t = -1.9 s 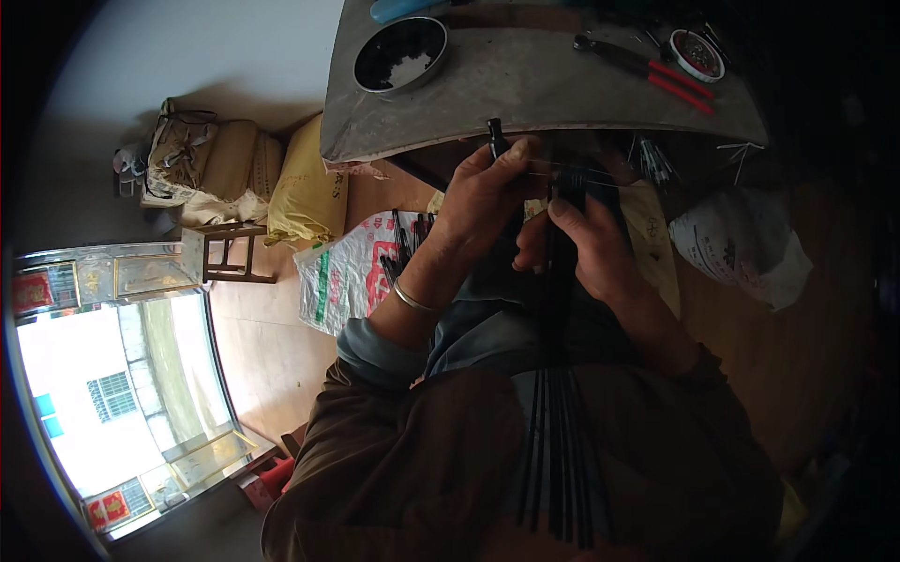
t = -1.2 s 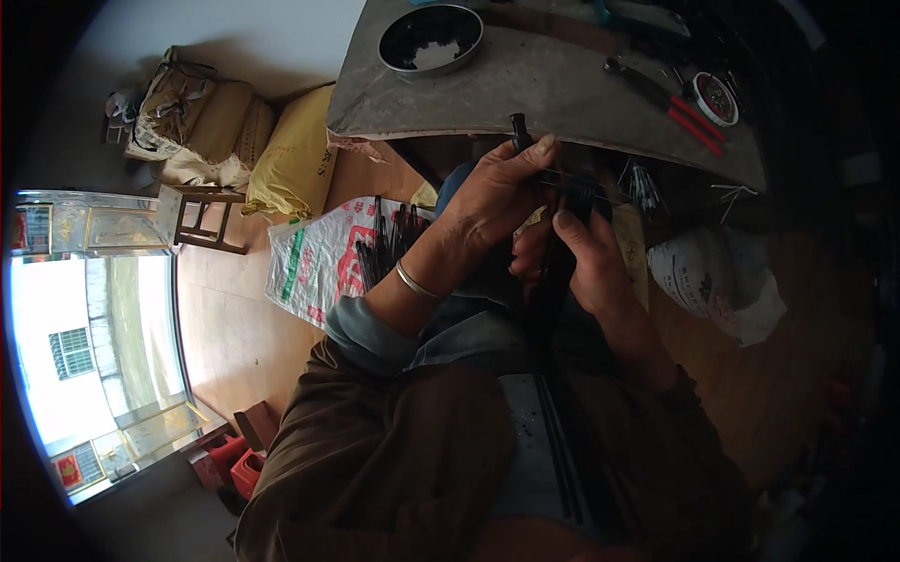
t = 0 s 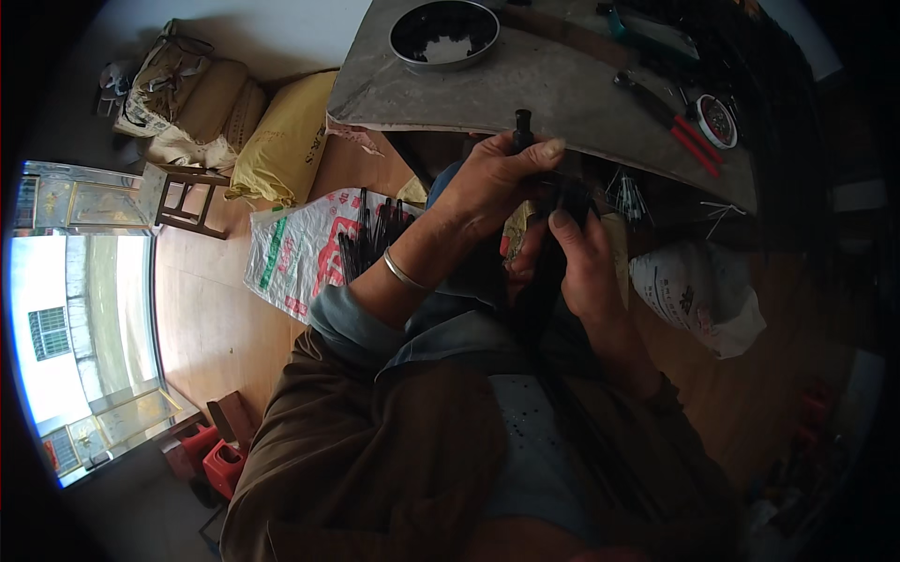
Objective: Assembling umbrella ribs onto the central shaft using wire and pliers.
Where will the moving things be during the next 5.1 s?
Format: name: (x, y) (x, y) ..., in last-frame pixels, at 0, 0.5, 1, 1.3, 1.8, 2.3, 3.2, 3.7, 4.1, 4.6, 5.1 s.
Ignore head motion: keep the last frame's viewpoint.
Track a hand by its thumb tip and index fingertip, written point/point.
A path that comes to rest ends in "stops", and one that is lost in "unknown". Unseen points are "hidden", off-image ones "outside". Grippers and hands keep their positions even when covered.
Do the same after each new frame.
black umbrella shaft: (522, 138) (507, 140) (499, 188) (497, 184) (496, 175) (500, 180) (469, 142) (571, 153) (565, 155) stops
left hand: (550, 146)/(556, 150) (543, 145)/(551, 151) (541, 198)/(541, 177) (544, 199)/(541, 185) (539, 184)/(537, 172) (538, 188)/(540, 175) (503, 123)/(532, 144) (579, 121)/(589, 143) (573, 126)/(586, 133) (567, 135)/(578, 118) (561, 134)/(575, 127)
right hand: (560, 208)/(539, 208) (545, 214)/(537, 208) (552, 213)/(538, 211) (548, 213)/(537, 214) (532, 219)/(530, 215) (539, 216)/(521, 219) (545, 215)/(549, 186) (552, 204)/(552, 193) stops

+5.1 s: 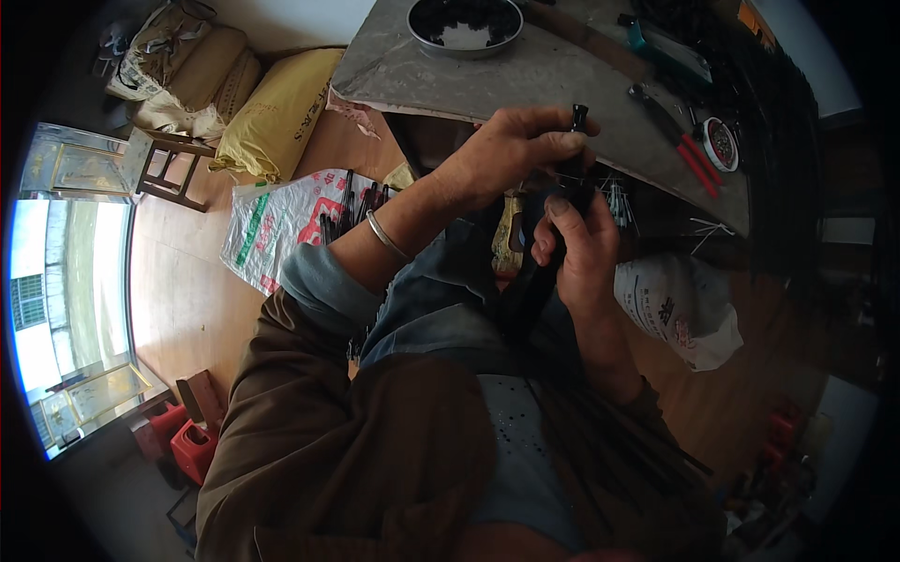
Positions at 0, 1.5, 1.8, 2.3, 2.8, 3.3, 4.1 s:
black umbrella shaft: (574, 160) (562, 165) (562, 165) (565, 178) (575, 181) (581, 189) (580, 181)
wired bundle of black umbrella ribs: (527, 298) (544, 292) (544, 295) (546, 306) (550, 308) (557, 312) (553, 305)
left hand: (579, 138)/(590, 132) (564, 195)/(559, 169) (563, 193)/(565, 168) (562, 200)/(575, 178) (567, 200)/(578, 182) (568, 212)/(580, 188) (565, 202)/(581, 180)
right hand: (557, 200)/(553, 194) (559, 205)/(557, 192) (549, 210)/(541, 206) (565, 216)/(536, 212) (572, 219)/(544, 221) (572, 230)/(553, 236) (571, 223)/(552, 204)

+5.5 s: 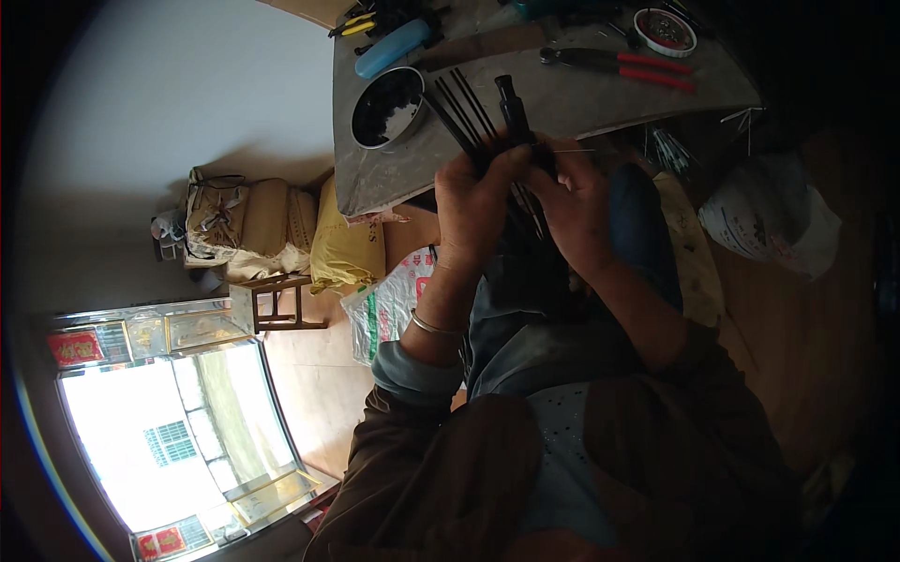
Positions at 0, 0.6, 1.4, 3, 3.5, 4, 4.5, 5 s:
black umbrella shaft: (522, 138) (514, 147) (506, 163) (491, 167) (494, 165) (492, 159) (503, 158) (505, 146)
wired bundle of black umbrella ribs: (523, 208) (529, 225) (517, 233) (513, 241) (514, 241) (510, 236) (514, 231) (514, 228)
left hand: (520, 155)/(522, 136) (512, 170)/(502, 149) (499, 184)/(491, 156) (501, 181)/(503, 171) (502, 179)/(506, 170) (491, 166)/(500, 162) (494, 169)/(504, 160) (496, 160)/(497, 151)
right hand: (521, 168)/(531, 137) (522, 190)/(530, 187) (512, 192)/(524, 203) (504, 202)/(520, 212) (510, 195)/(523, 208) (514, 200)/(517, 198) (520, 192)/(514, 192) (524, 182)/(513, 183)

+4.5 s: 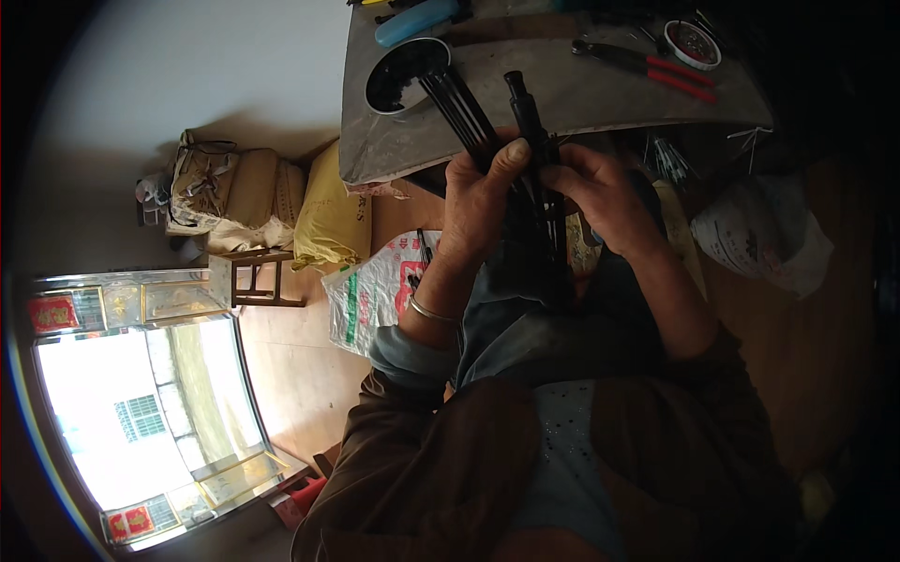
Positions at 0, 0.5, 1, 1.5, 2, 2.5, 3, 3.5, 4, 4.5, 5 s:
black umbrella shaft: (532, 136) (535, 125) (540, 124) (532, 130) (534, 130) (538, 132) (527, 135) (516, 139) (508, 141) (514, 138) (518, 138)
wired bundle of black umbrella ribs: (534, 211) (534, 208) (542, 211) (537, 212) (542, 212) (544, 215) (539, 220) (526, 225) stops
right hand: (544, 172)/(535, 173) (550, 163)/(537, 163) (554, 162)/(542, 164) (541, 165)/(533, 167) (544, 161)/(533, 164) (547, 162)/(535, 168) (537, 174)/(536, 176) (524, 185)/(536, 191) (519, 191)/(528, 199) (523, 189)/(547, 206) (524, 188)/(555, 209)

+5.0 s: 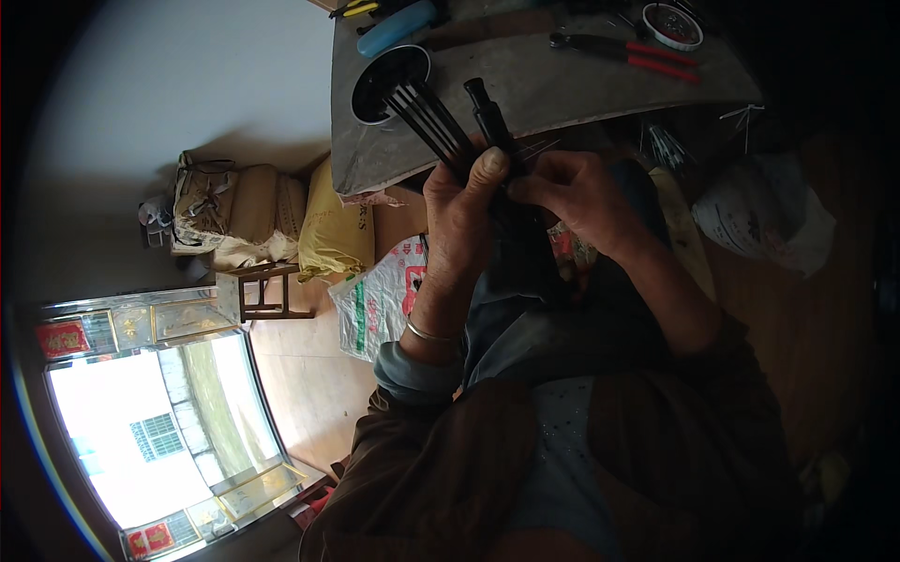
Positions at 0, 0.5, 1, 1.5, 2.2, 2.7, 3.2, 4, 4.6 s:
black umbrella shaft: (498, 138) (500, 149) (503, 153) (512, 149) (515, 150) (507, 145) (498, 142) (477, 143) (474, 141)
left hand: (496, 153)/(502, 140) (491, 164)/(506, 145) (488, 164)/(518, 150) (494, 151)/(522, 142) (496, 161)/(523, 146) (497, 158)/(530, 148) (490, 158)/(517, 146) (468, 151)/(502, 148) (470, 150)/(503, 154)
right hand: (509, 187)/(542, 205) (515, 197)/(541, 206) (510, 204)/(522, 183) (524, 194)/(538, 188) (528, 188)/(533, 185) (523, 190)/(508, 147) (514, 180)/(499, 147) (506, 173)/(512, 141) (523, 165)/(520, 163)

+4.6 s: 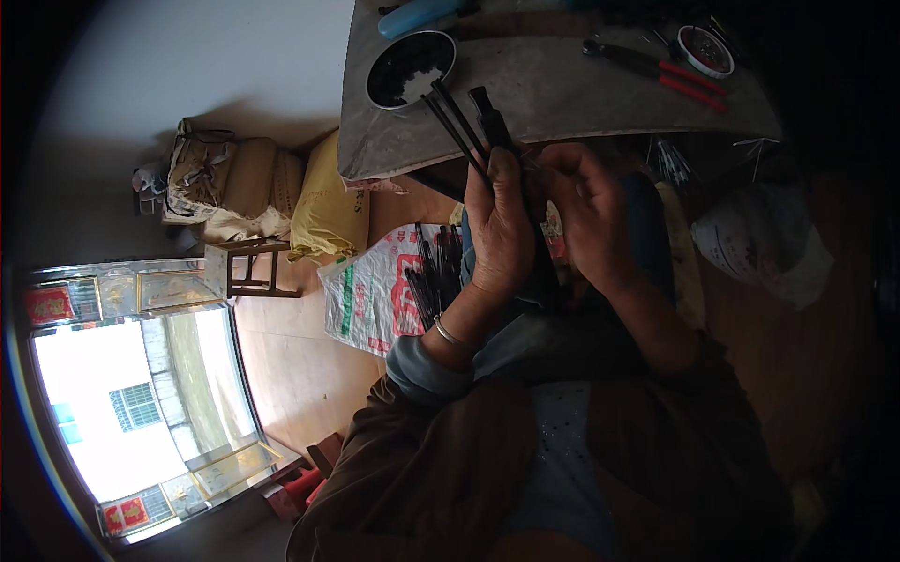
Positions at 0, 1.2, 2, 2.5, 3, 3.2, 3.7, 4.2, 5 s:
red-handled pliers: (660, 72) (660, 72) (660, 72) (644, 64) (624, 186) (620, 189) (616, 209) (620, 235) (618, 254)
left hand: (497, 151)/(527, 159) (504, 155)/(532, 159) (496, 158)/(523, 161) (495, 163)/(523, 157) (497, 150)/(528, 151) (503, 145)/(526, 151) (505, 160)/(529, 160) (479, 167)/(529, 173) (488, 163)/(536, 176)
right hand: (546, 172)/(543, 170) (560, 171)/(552, 179) (595, 100)/(603, 96) (642, 73)/(656, 68) (631, 195)/(642, 168) (637, 187)/(628, 164) (614, 231)/(610, 213) (628, 267)/(619, 260) (628, 298)/(618, 289)

